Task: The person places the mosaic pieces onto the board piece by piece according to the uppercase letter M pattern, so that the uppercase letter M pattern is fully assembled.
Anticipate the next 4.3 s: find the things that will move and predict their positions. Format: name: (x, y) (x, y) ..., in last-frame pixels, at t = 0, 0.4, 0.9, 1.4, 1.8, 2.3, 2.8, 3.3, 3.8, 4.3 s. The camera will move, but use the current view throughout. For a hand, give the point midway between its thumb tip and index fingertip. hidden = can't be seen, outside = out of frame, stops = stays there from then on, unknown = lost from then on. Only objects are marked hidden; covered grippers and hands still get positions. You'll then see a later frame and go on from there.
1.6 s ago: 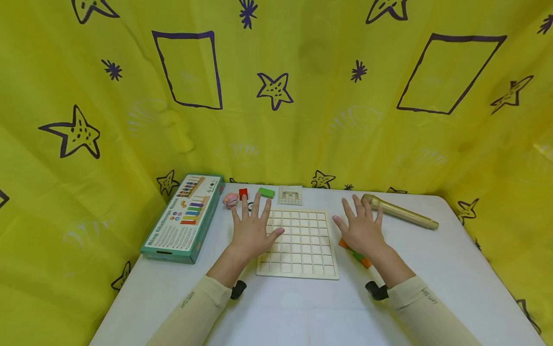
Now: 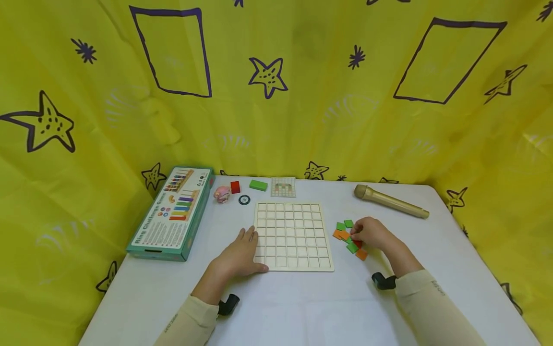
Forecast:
red quarter-circle tile: (357, 239) (357, 240) (357, 239) (355, 231) (344, 218) (317, 218) (293, 217) (278, 220) (271, 222) (270, 225)
right hand: (357, 238) (361, 240) (363, 241) (357, 235) (346, 222) (321, 217) (299, 217) (284, 218) (275, 221) (274, 223)

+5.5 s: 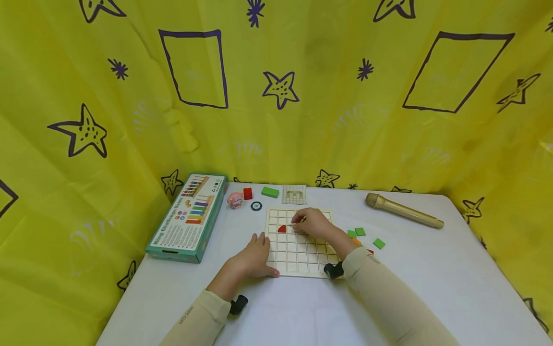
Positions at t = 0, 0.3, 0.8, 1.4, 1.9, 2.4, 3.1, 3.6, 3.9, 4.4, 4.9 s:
green square tile: (378, 243) (378, 243) (378, 243) (378, 243) (378, 241) (378, 242) (373, 234) (351, 223) (341, 221) (328, 218) (314, 219)
right hand: (297, 226) (315, 223) (346, 222) (373, 232) (381, 243) (381, 244) (377, 237) (355, 224) (345, 221) (332, 217) (318, 218)

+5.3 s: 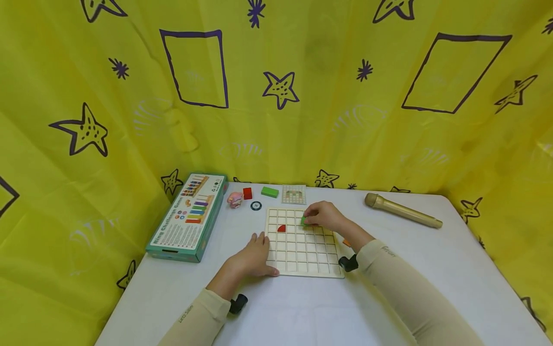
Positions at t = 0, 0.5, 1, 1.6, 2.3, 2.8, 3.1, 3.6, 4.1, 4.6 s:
green square tile: (303, 222) (294, 225) (291, 228) stops
right hand: (308, 220) (299, 224) (295, 227) (294, 229) (298, 228) (312, 226) (324, 228) (342, 233) (351, 240) (356, 243)

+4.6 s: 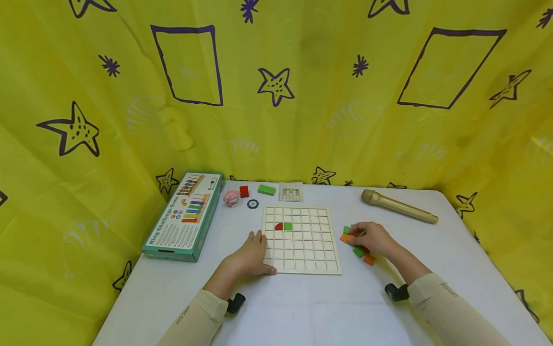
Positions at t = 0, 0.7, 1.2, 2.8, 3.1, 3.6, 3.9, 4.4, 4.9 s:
orange square tile: (349, 238) (349, 238) (344, 233) (305, 223) (302, 223) (297, 226) stops
right hand: (354, 239) (353, 240) (347, 232) (309, 222) (306, 222) (300, 225) (300, 225) (299, 226) (303, 223)

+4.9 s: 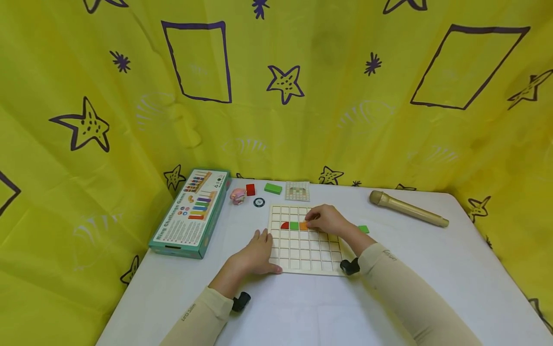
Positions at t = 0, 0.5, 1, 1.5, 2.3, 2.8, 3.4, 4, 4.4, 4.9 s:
green square tile: (364, 230) (364, 230) (364, 230) (364, 230) (364, 229) (364, 228) (364, 228) (355, 223) (347, 223) (336, 224)
right hand: (310, 223) (329, 220) (344, 221) (357, 223) (367, 230) (367, 230) (369, 228) (360, 221) (351, 220) (341, 221)

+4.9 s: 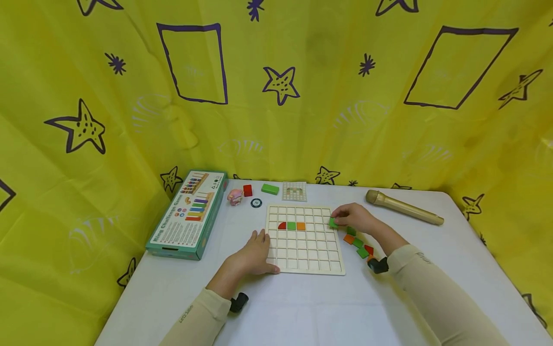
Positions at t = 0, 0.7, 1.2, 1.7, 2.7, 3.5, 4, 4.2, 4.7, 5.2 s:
green square tile: (333, 223) (320, 224) (312, 226) stops
right hand: (337, 220) (324, 221) (318, 223) (315, 224) (315, 226) (331, 228) (348, 233) (353, 236) (362, 241) (369, 248)

